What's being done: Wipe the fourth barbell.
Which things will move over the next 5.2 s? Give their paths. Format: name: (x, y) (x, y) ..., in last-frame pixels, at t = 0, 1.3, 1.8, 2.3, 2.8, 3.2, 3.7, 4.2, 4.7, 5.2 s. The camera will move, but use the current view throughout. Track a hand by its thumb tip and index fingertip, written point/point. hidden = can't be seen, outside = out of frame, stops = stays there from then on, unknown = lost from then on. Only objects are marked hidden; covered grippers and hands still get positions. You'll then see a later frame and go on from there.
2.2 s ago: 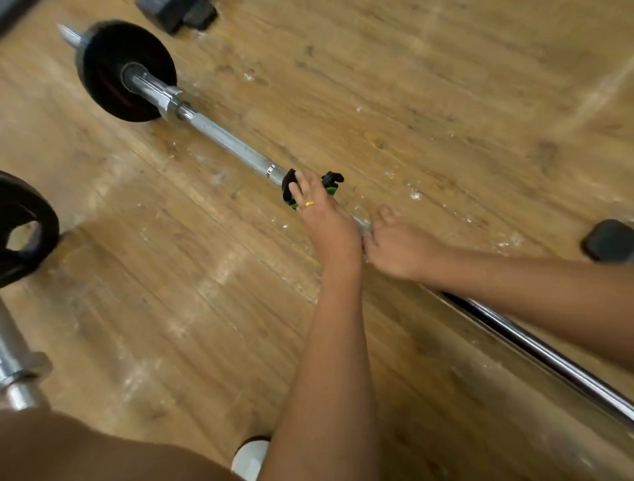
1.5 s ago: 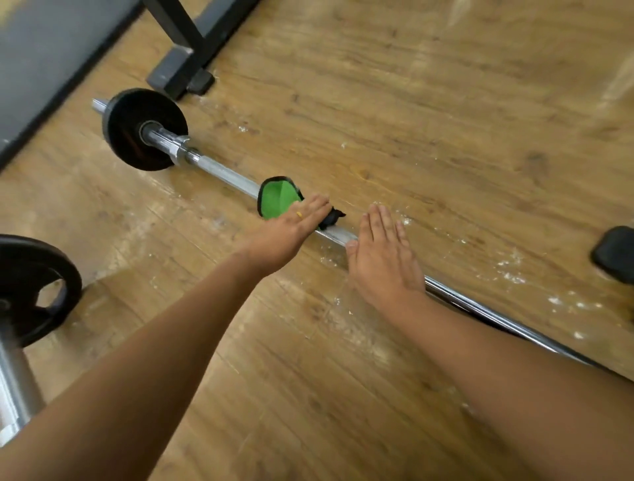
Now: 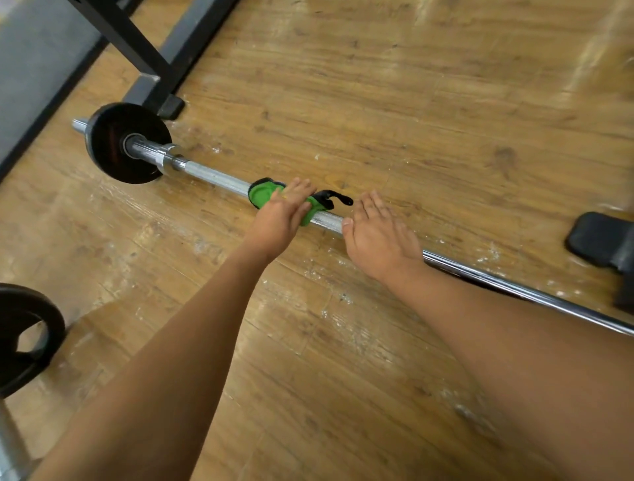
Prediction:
green rag with black trim: (289, 200) (263, 251) (305, 276) (279, 276) (236, 257) (228, 251) (230, 234) (231, 233) (233, 232) (211, 204)
left hand: (304, 202)/(309, 186) (242, 248)/(281, 232) (307, 285)/(313, 252) (254, 260)/(289, 248) (207, 261)/(235, 232) (202, 257)/(227, 229) (213, 237)/(233, 211) unknown
right hand: (349, 215)/(362, 195) (320, 271)/(335, 241) (316, 279)/(334, 248) (313, 288)/(330, 256) (244, 283)/(247, 247) (245, 283)/(243, 244) (250, 265)/(251, 222) unknown

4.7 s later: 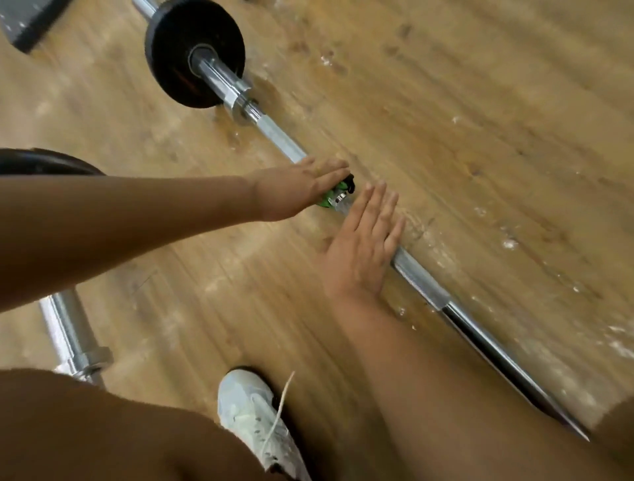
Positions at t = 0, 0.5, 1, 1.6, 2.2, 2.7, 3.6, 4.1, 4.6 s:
green rag with black trim: (333, 191) (315, 147) (358, 137) (307, 103) (302, 128) (283, 150) (287, 173) (280, 147) (227, 81)
left hand: (311, 188)/(344, 161) (281, 143)/(323, 117) (318, 134)/(367, 115) (282, 96)/(321, 70) (270, 123)/(311, 92) (254, 148)/(290, 116) (251, 186)/(291, 149) (246, 148)/(281, 111) (215, 74)/(228, 39)
right hand: (333, 238)/(374, 187) (353, 193)/(410, 163) (372, 174)/(435, 136) (367, 170)/(436, 128) (352, 193)/(410, 152) (334, 217)/(386, 177) (312, 243)/(357, 204) (332, 222)/(372, 179) (294, 176)/(332, 134)

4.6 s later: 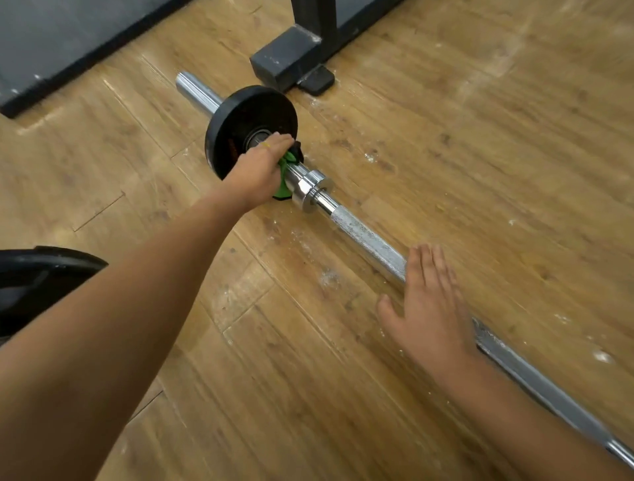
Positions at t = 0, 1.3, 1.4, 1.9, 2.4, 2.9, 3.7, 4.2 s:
green rag with black trim: (283, 173) (258, 182) (254, 184) (259, 213) (272, 210) (271, 180) (295, 167) (301, 162)
left hand: (272, 166)/(290, 135) (249, 163)/(269, 142) (248, 167)/(266, 145) (249, 208)/(269, 182) (261, 206)/(282, 179) (267, 160)/(277, 138) (300, 146)/(311, 132) (298, 172)/(313, 130)
right hand: (385, 286)/(418, 239) (277, 231)/(284, 172) (273, 235)/(278, 176) (271, 253)/(291, 194) (287, 239)/(303, 185) (304, 226)/(303, 175) (318, 215)/(330, 154) (322, 211)/(331, 150)

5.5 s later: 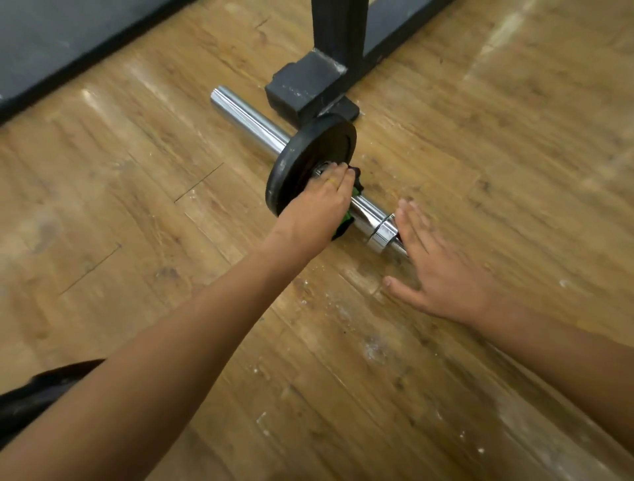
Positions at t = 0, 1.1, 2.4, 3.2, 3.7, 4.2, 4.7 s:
green rag with black trim: (346, 203) (246, 140) (242, 159) (195, 169) (213, 153) (268, 148) (287, 143)
left hand: (327, 211)/(352, 160) (235, 139)/(250, 98) (233, 155)/(242, 121) (186, 155)/(199, 131) (205, 149)/(215, 127) (261, 160)/(266, 127) (268, 156)/(284, 105)
right hand: (384, 276)/(400, 207) (275, 141)/(297, 95) (258, 156)/(288, 112) (210, 242)/(208, 185) (225, 212)/(242, 149) (261, 172)/(280, 116) (292, 153)/(323, 94)

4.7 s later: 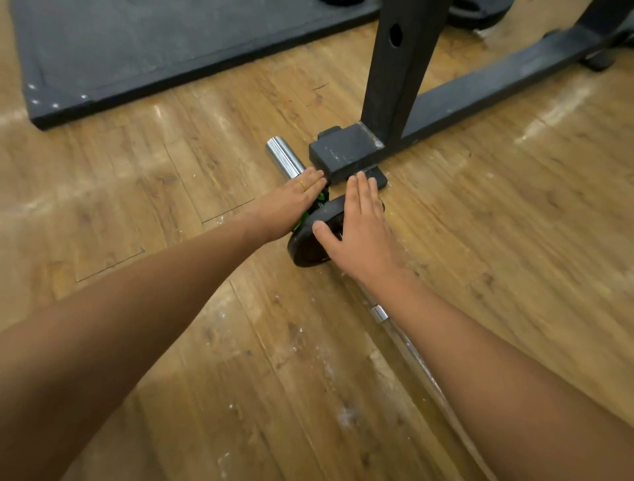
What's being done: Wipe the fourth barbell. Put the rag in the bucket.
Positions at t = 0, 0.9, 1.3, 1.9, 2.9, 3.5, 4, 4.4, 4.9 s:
green rag with black trim: (315, 202) (91, 301) hidden hidden hidden hidden hidden hidden hidden
left hand: (296, 209)/(321, 171) (71, 355)/(124, 235) unknown
right hand: (317, 219)/(356, 175) (253, 282)/(255, 197) unknown

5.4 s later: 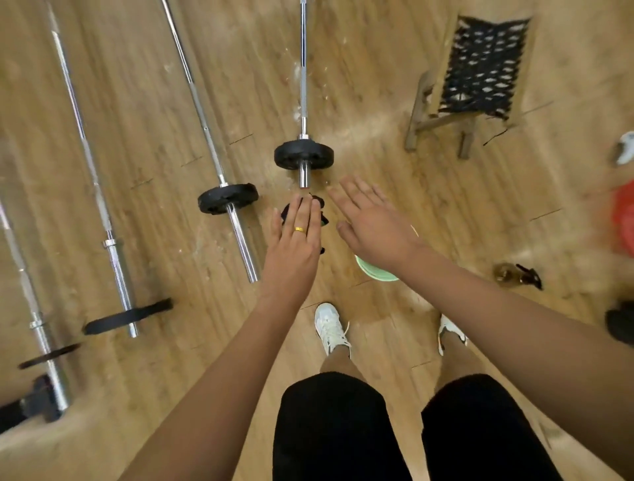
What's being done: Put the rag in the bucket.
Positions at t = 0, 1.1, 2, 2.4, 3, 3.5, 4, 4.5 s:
green rag with black trim: (309, 217) outside hidden hidden hidden hidden hidden hidden
left hand: (303, 240)/(309, 201) outside/(338, 464) unknown
right hand: (341, 218)/(333, 185) outside unknown

